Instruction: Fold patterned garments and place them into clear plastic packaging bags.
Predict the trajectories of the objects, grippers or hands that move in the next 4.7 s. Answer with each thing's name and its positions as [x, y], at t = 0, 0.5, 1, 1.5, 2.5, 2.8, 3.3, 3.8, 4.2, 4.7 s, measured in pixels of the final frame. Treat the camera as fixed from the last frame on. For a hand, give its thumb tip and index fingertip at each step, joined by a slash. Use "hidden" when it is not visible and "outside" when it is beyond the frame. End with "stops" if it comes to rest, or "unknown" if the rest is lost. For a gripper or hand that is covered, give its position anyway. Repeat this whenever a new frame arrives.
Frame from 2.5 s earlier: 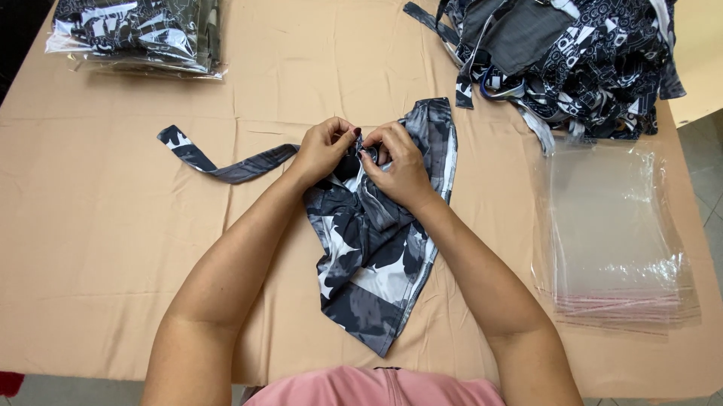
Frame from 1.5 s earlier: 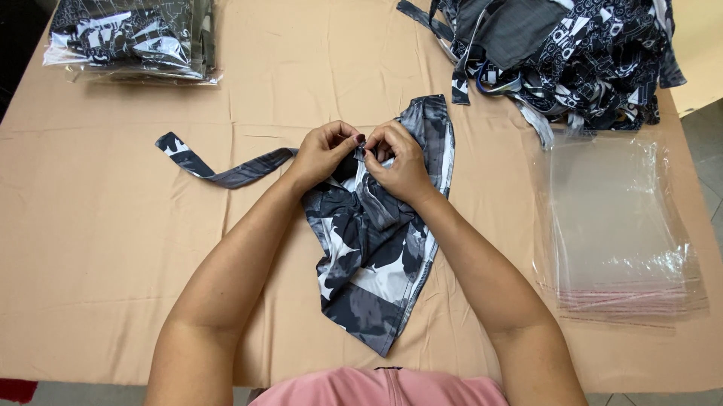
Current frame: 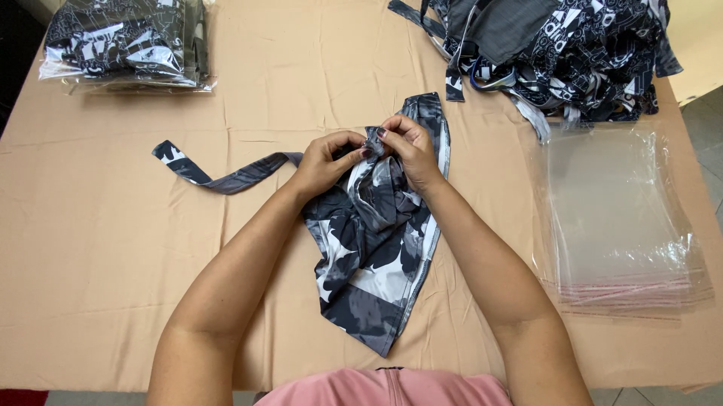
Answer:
left hand: [371, 151]/[375, 145] [372, 155]/[374, 150] [369, 149]/[371, 143] [348, 128]/[348, 111] [296, 152]/[299, 149] [315, 124]/[311, 128] [313, 37]/[319, 41] [367, 53]/[354, 57] [393, 113]/[378, 128] [356, 103]/[354, 101]
right hand: [378, 132]/[380, 131] [382, 121]/[384, 122] [390, 116]/[391, 114] [359, 168]/[366, 162] [388, 121]/[385, 100] [337, 145]/[331, 145] [359, 154]/[354, 133] [418, 104]/[408, 87] [431, 111]/[404, 110] [405, 124]/[398, 113]

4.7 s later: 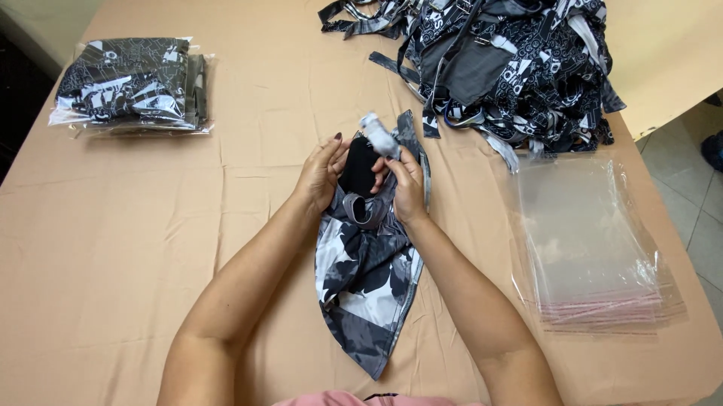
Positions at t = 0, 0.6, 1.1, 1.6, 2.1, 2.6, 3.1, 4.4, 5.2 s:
left hand: [343, 141]/[341, 139] [339, 147]/[333, 135] [343, 151]/[341, 140] [338, 147]/[337, 135] [342, 154]/[340, 141] [351, 157]/[348, 145] [348, 154]/[349, 143] [351, 162]/[353, 149] [337, 151]/[335, 141]
right hand: [387, 157]/[379, 148] [362, 175]/[358, 158] [348, 149]/[347, 141] [361, 149]/[357, 143] [346, 150]/[346, 151] [353, 146]/[355, 141] [352, 148]/[352, 145] [363, 143]/[364, 141] [346, 162]/[341, 161]

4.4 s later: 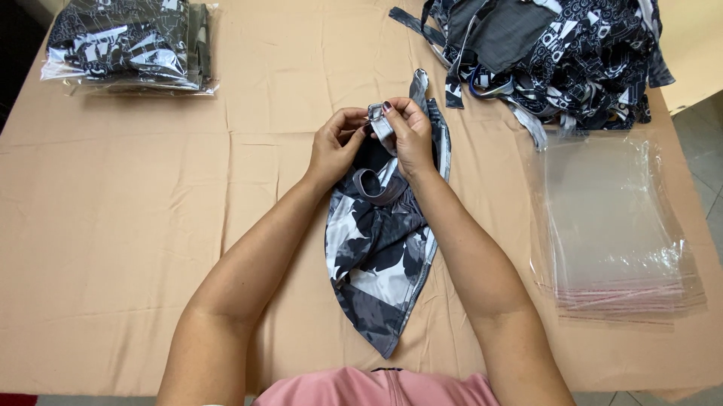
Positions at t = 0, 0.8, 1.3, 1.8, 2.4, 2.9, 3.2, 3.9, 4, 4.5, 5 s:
left hand: [370, 128]/[373, 113] [355, 115]/[353, 104] [370, 127]/[372, 118] [371, 130]/[375, 123] [375, 127]/[372, 114] [360, 116]/[351, 96] [355, 114]/[350, 102] [361, 125]/[358, 115] [362, 127]/[358, 117] stops
right hand: [384, 107]/[385, 106] [364, 128]/[359, 127] [376, 109]/[374, 104] [382, 99]/[377, 93] [374, 101]/[373, 88] [367, 118]/[369, 103] [362, 121]/[365, 106] [368, 114]/[367, 124] [369, 115]/[370, 126] [367, 122]/[373, 130] [364, 118]/[372, 112]

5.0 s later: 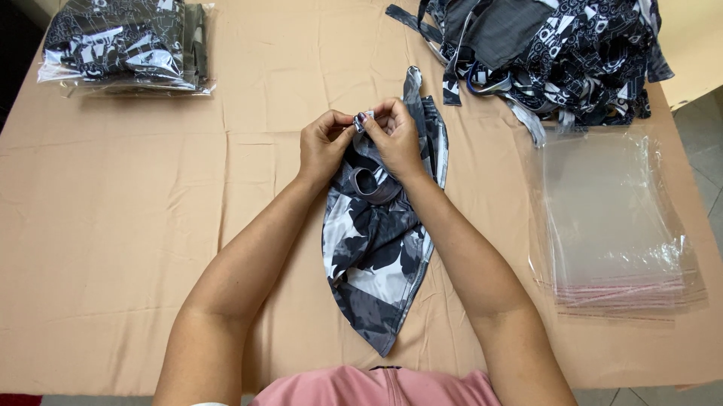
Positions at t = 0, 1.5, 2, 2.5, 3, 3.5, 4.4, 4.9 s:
right hand: [363, 115]/[371, 109] [364, 119]/[363, 110] [364, 120]/[359, 112] [366, 126]/[363, 118] [368, 124]/[364, 115] [370, 125]/[364, 117] [379, 115]/[371, 111] [373, 120]/[376, 96]

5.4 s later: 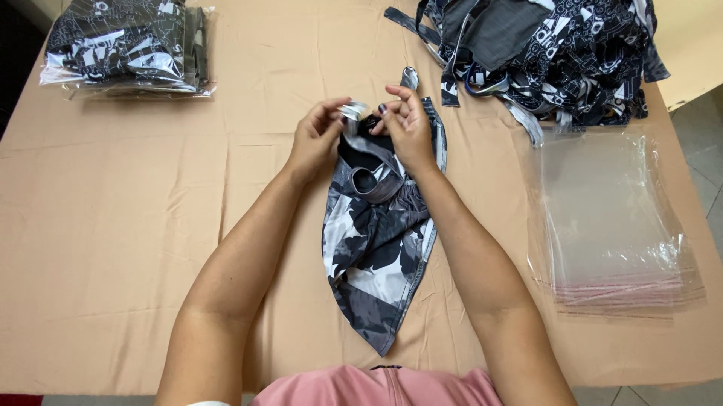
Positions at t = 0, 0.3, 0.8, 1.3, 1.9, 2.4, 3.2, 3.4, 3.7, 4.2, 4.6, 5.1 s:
gray camouflage garment with straps: [377, 226] [377, 224] [381, 214] [379, 207] [391, 201] [385, 195] [384, 93] [391, 95] [409, 97] [419, 96] [493, 111] [378, 169]
left hand: [345, 121]/[345, 98] [314, 110]/[304, 85] [345, 185]/[360, 160] [325, 130]/[328, 131] [348, 170]/[356, 144] [343, 155]/[344, 135] [310, 5]/outside unknown
right hand: [383, 107]/[388, 88] [422, 80]/[419, 70] [429, 161]/[433, 153] [428, 171]/[425, 158] [451, 112]/[452, 110] [434, 124]/[434, 115] unknown

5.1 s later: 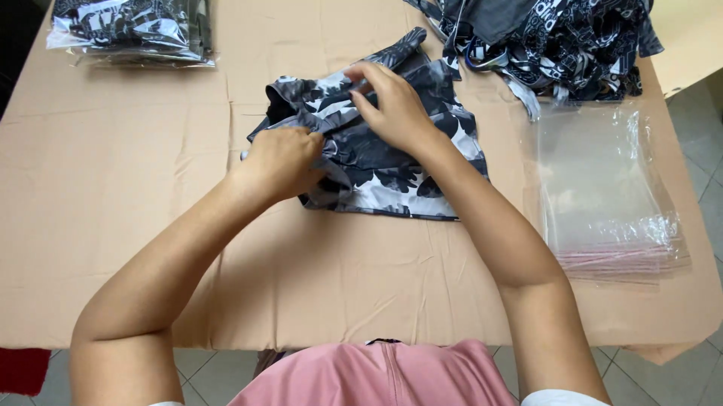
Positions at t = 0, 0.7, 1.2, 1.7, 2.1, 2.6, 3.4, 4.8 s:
gray camouflage garment with straps: [375, 152] [362, 139] [364, 140] [363, 141] [362, 140] [363, 138] [371, 136] [368, 134]
left hand: [324, 172]/[309, 152] [255, 153]/[239, 151] [260, 126]/[257, 126] [216, 83]/[195, 91] [269, 99]/[252, 98] [353, 72]/[336, 68] [377, 78]/[376, 54] [272, 94]/[264, 100]
right hand: [355, 94]/[346, 77] [379, 137]/[374, 130] [378, 141]/[374, 136] [377, 142]/[373, 137] [378, 142]/[374, 136] [378, 143]/[376, 135] [371, 147]/[374, 120] [317, 175]/[327, 164]

